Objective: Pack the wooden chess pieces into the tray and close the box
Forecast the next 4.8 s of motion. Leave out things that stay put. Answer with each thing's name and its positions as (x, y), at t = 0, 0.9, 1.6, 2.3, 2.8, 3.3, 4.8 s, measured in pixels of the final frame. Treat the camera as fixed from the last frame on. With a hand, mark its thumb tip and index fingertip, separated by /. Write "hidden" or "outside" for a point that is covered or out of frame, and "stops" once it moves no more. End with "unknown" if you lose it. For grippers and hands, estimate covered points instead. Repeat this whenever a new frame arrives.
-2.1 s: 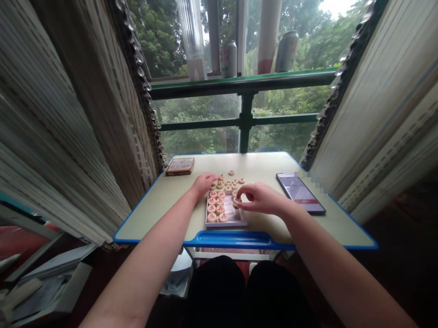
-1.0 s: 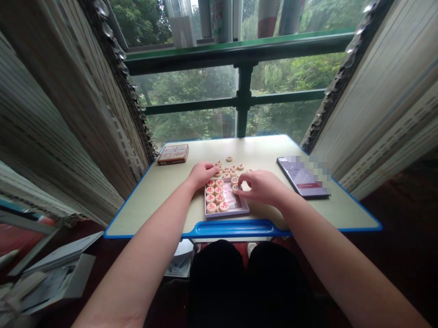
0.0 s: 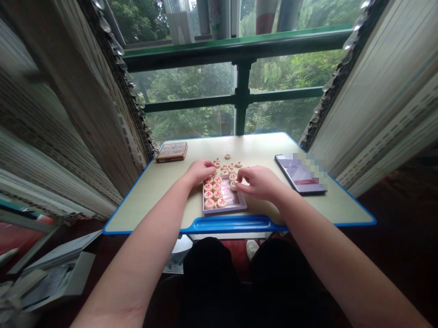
round wooden chess piece with black character: hidden hidden hidden hidden (228, 171) (236, 190) (236, 194)
left hand: (216, 171)/(217, 169) (220, 172)/(218, 168) (214, 171)/(218, 168) (219, 173)/(218, 168) (233, 176)/(229, 169) (239, 198)/(238, 192) (238, 198)/(237, 198)
right hand: (237, 184)/(240, 183) (236, 175)/(240, 179) (236, 176)/(242, 180) (236, 177)/(241, 181) (243, 167)/(245, 172) (246, 163)/(248, 169) (247, 162)/(249, 168)

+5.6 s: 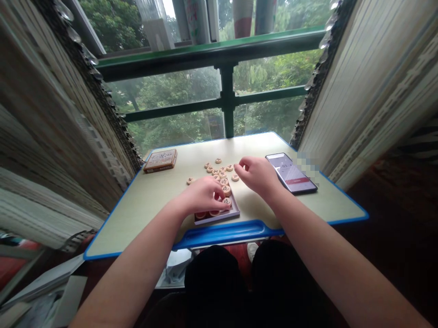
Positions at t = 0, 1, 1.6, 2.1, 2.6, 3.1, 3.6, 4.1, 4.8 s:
left hand: (230, 206)/(222, 205) (230, 202)/(223, 202) (219, 205)/(221, 205) (216, 208)/(219, 206) (214, 208)/(217, 210) (206, 183)/(211, 187) (201, 171)/(208, 172) (201, 170)/(205, 174) (200, 171)/(203, 172)
right hand: (236, 164)/(238, 171) (237, 163)/(239, 171) (237, 163)/(239, 171) (237, 163)/(239, 172) (236, 163)/(238, 171) (237, 164)/(239, 171) (242, 163)/(240, 161) (241, 170)/(237, 168) (244, 173)/(236, 170)

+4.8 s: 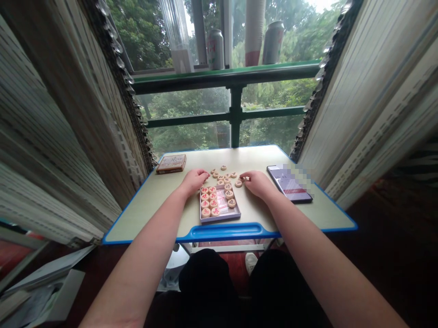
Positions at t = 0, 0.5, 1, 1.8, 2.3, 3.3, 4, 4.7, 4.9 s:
left hand: (207, 175)/(210, 177) (203, 177)/(208, 177) (201, 183)/(210, 178) (205, 185)/(215, 183) (208, 184)/(216, 181) (218, 178)/(218, 182) (206, 174)/(213, 170) (220, 177)/(225, 178) (221, 177)/(224, 183)
right hand: (247, 181)/(239, 178) (240, 179)/(238, 177) (237, 181)/(234, 182) (236, 179)/(233, 176) (235, 176)/(233, 175) (234, 180)/(231, 177) (233, 180)/(228, 179) (246, 174)/(239, 171) (242, 178)/(237, 176)

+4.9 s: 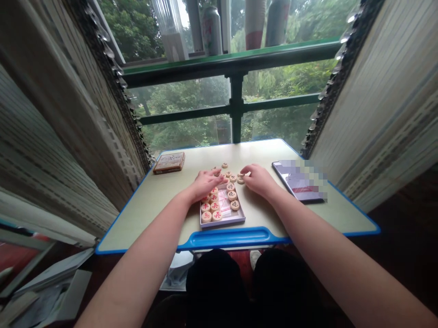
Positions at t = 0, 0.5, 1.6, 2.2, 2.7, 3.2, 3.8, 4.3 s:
left hand: (223, 177)/(226, 183) (218, 171)/(223, 177) (218, 173)/(224, 179) (220, 175)/(226, 181) (211, 172)/(216, 175) (197, 158)/(211, 165) (208, 159)/(215, 168) (212, 162)/(217, 174)
right hand: (246, 177)/(240, 175) (255, 183)/(244, 174) (235, 183)/(233, 182) (235, 180)/(233, 176) (248, 175)/(239, 169) (234, 180)/(231, 181) (236, 182)/(230, 181) (237, 177)/(234, 175)

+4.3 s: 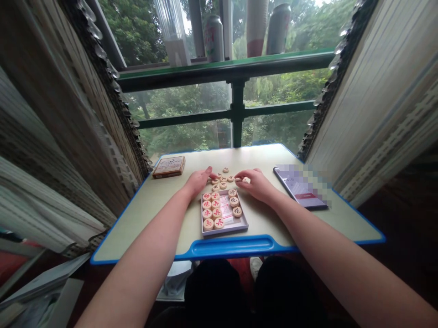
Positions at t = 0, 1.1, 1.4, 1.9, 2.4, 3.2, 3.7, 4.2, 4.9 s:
round wooden chess piece with dark marking: hidden (243, 185) (245, 195) (237, 212) stops
left hand: (213, 166)/(218, 178) (216, 171)/(217, 177) (216, 170)/(215, 177) (217, 177)/(215, 176) (214, 175)/(214, 178) (216, 176)/(214, 180) (219, 180)/(215, 181) stops
right hand: (238, 182)/(235, 180) (242, 190)/(240, 185) (249, 202)/(241, 196) (248, 212)/(234, 215) (242, 213)/(236, 213) (237, 212)/(231, 208) (238, 212)/(233, 209) (235, 217)/(234, 209) (237, 215)/(236, 209)

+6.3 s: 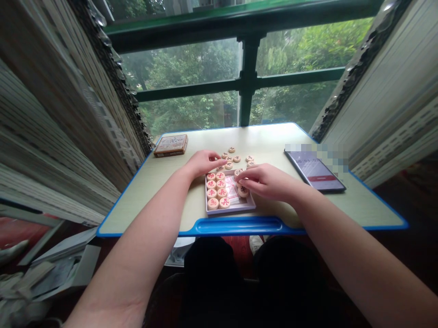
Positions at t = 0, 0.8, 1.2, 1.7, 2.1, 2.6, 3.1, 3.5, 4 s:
round wooden chess disc: hidden hidden hidden hidden hidden hidden (217, 160) (237, 175) (245, 198)
left hand: (228, 162)/(221, 162) (228, 162)/(221, 162) (227, 162)/(221, 161) (226, 161)/(221, 161) (224, 159)/(220, 161) (220, 158)/(219, 158) (217, 165)/(220, 159) (243, 179)/(236, 173) (251, 205)/(246, 202)
right hand: (243, 182)/(236, 186) (242, 187)/(235, 184) (244, 196)/(238, 194) (243, 195)/(240, 192) (243, 194)/(239, 190) (249, 172)/(246, 177) (250, 169)/(248, 173) (251, 163)/(248, 166) (250, 157)/(247, 160)

